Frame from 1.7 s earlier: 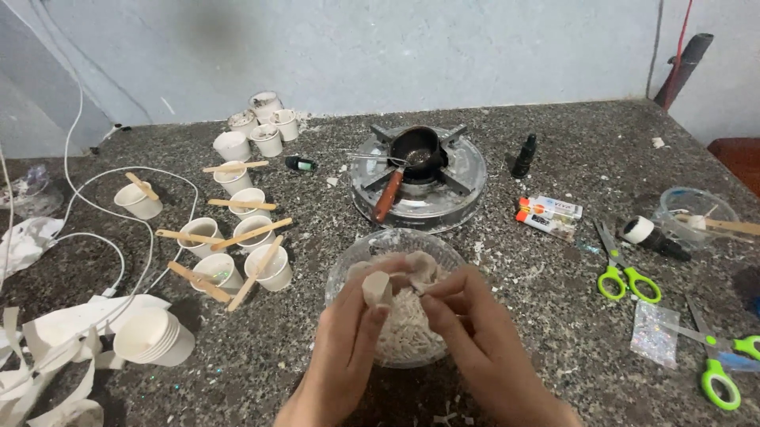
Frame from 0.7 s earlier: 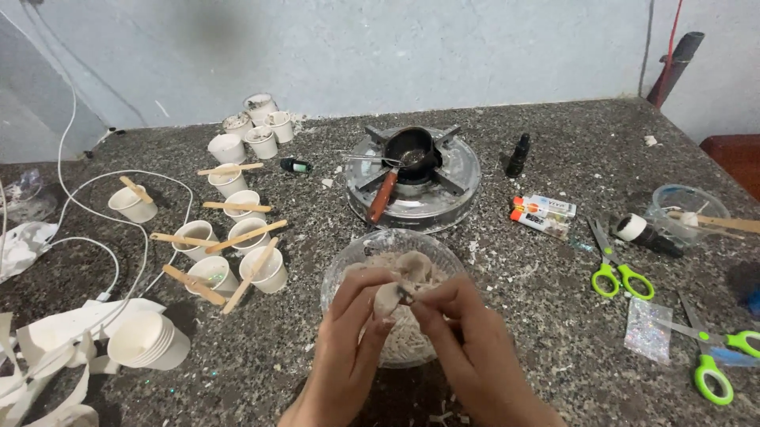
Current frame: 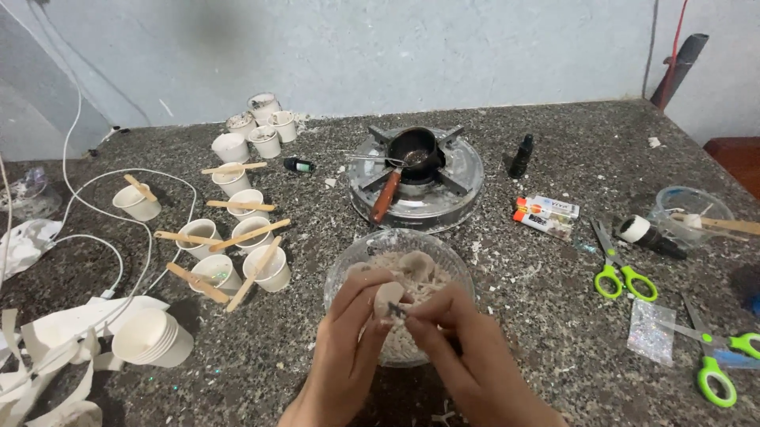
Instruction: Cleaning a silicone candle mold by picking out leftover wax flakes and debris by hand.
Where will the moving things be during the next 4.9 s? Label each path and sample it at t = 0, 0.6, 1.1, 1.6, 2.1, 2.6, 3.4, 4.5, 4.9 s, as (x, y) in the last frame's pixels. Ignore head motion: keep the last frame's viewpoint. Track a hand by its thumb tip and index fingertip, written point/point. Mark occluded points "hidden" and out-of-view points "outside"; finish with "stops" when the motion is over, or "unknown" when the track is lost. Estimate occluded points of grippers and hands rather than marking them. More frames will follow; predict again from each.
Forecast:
small metal blade: (398, 311) (399, 303) (395, 312) (398, 304) (393, 315) (402, 305) (417, 285) (399, 304) (403, 300)
left hand: (383, 307)/(407, 289) (385, 314)/(407, 291) (382, 314)/(399, 286) (384, 316)/(402, 290) (385, 315)/(399, 286) (384, 315)/(401, 286) (400, 304)/(397, 273) (384, 306)/(385, 293) (386, 307)/(385, 298)
right hand: (413, 322)/(417, 329) (415, 314)/(420, 324) (410, 322)/(414, 333) (414, 314)/(421, 327) (411, 324)/(415, 332) (416, 316)/(424, 327) (429, 297)/(436, 308) (412, 311)/(415, 322) (415, 310)/(422, 318)

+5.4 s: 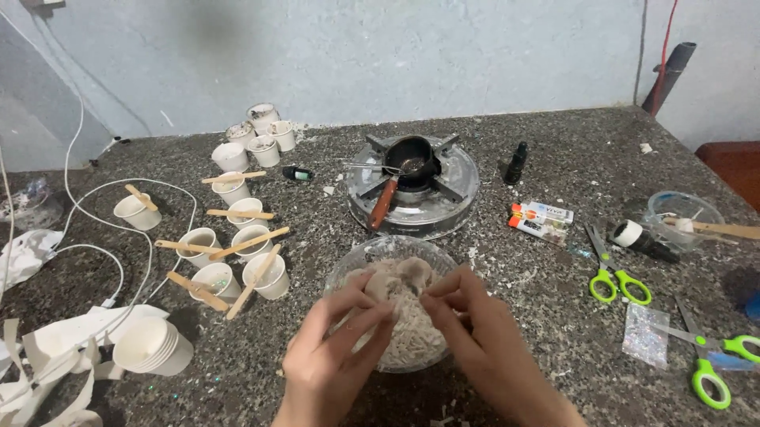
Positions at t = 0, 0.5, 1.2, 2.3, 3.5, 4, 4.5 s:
small metal blade: (413, 291) (397, 307) (395, 313) (394, 316) (394, 315) (407, 299) (397, 312)
left hand: (389, 318)/(390, 308) (383, 315)/(384, 309) (383, 314)/(381, 304) stops
right hand: (423, 303)/(428, 313) (410, 315)/(414, 324) (407, 321)/(413, 332) (406, 323)/(412, 332) (408, 322)/(412, 331) (416, 309)/(423, 321) (411, 322)/(417, 328)

